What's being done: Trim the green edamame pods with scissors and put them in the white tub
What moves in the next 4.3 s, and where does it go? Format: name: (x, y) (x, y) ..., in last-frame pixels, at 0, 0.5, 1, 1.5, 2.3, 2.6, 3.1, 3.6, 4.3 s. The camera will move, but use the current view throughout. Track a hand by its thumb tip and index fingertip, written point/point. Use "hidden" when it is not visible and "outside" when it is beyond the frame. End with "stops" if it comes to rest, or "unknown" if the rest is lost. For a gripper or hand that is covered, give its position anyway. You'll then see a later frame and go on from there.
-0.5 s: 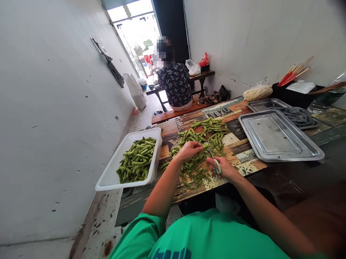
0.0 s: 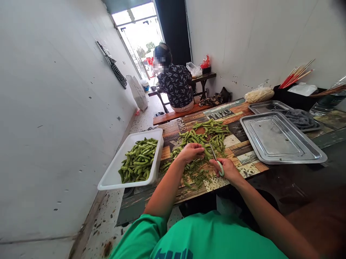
green edamame pod: (204, 149) (206, 148) (150, 136) hidden hidden hidden hidden hidden hidden
left hand: (206, 149)/(203, 150) (204, 145)/(199, 146) (157, 136)/(151, 132) (185, 143)/(187, 144) (206, 153)/(205, 154) (204, 146)/(201, 145) (205, 145)/(199, 146) (161, 137)/(159, 134) (192, 140)/(192, 141)

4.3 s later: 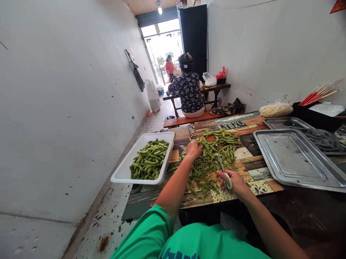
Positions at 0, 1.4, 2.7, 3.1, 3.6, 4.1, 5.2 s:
green edamame pod: (201, 144) (213, 154) hidden hidden hidden hidden hidden
green edamame pod: hidden hidden (194, 146) (210, 153) (215, 156) (213, 155) hidden
left hand: (202, 147)/(201, 148) (217, 153)/(212, 154) (194, 149)/(194, 148) (208, 157)/(208, 154) (216, 158)/(215, 160) (213, 153)/(207, 154) (197, 142)/(195, 138)

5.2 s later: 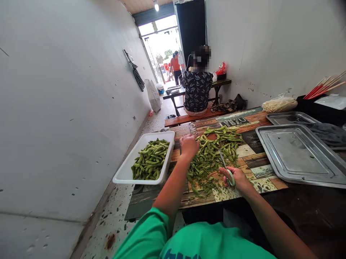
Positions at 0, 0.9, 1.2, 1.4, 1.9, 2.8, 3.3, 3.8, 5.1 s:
green edamame pod: hidden hidden hidden hidden hidden hidden hidden (213, 153) (206, 152)
left hand: (197, 142)/(195, 138) (214, 156)/(213, 159) (216, 158)/(215, 161) (216, 159)/(215, 162) (211, 148)/(208, 149) (185, 144)/(183, 142) (202, 143)/(198, 143) (213, 155)/(213, 154) (212, 152)/(207, 153)

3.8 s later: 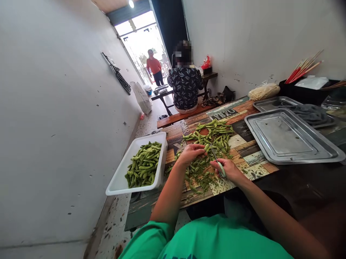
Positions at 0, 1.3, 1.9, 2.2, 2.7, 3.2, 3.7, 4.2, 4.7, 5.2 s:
scissors with pale green handles: (218, 163) (221, 162) (219, 165) (219, 166) (221, 162) (231, 160) (222, 161) stops
green edamame pod: (206, 147) (198, 147) (209, 153) (210, 154) hidden hidden hidden hidden hidden hidden
left hand: (206, 149)/(206, 148) (204, 147)/(199, 148) (213, 155)/(209, 161) (212, 157)/(209, 163) (166, 144)/(167, 144) (212, 146)/(212, 146) (207, 148)/(208, 148) (210, 152)/(210, 153) (209, 153)/(210, 155) (209, 149)/(209, 147)
right hand: (209, 163)/(214, 166) (212, 163)/(218, 169) (210, 166)/(213, 168) (210, 168)/(213, 171) (214, 162)/(218, 167) (223, 157)/(222, 162) (213, 162)/(219, 168) stops

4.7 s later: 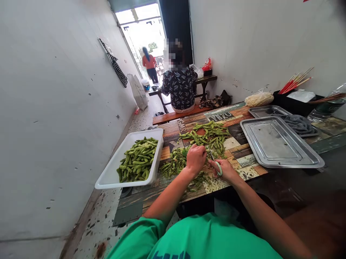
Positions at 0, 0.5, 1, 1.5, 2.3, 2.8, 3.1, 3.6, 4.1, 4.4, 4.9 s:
left hand: (205, 153)/(205, 155) (205, 149)/(205, 146) (206, 152)/(206, 150) (170, 144)/(170, 141) (205, 149)/(204, 147) (209, 154)/(207, 154) (205, 145)/(199, 147) (206, 147)/(200, 151) (149, 138)/(144, 134) (196, 145)/(193, 145) (197, 146)/(195, 144)

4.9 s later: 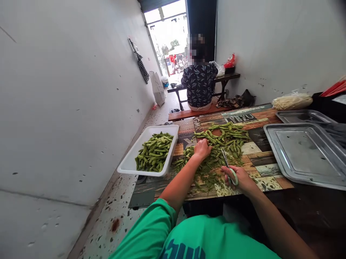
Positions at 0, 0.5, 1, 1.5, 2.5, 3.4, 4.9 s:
scissors with pale green handles: (229, 168) (230, 166) (231, 167) (230, 166) (238, 167) (231, 167) (236, 168)
green edamame pod: (209, 143) (218, 148) (223, 155) (218, 149) hidden hidden hidden
green edamame pod: hidden hidden hidden hidden (218, 138) (223, 155) hidden
left hand: (211, 147)/(209, 145) (217, 148)/(217, 148) (223, 156)/(221, 157) (218, 147)/(213, 148) (217, 140)/(219, 139) (224, 157)/(221, 156) (211, 141)/(213, 141)
right hand: (221, 167)/(223, 173) (222, 163)/(225, 170) (222, 165)/(229, 174) (221, 163)/(222, 169) (231, 163)/(228, 170) (221, 168)/(228, 174) (228, 165)/(230, 172)

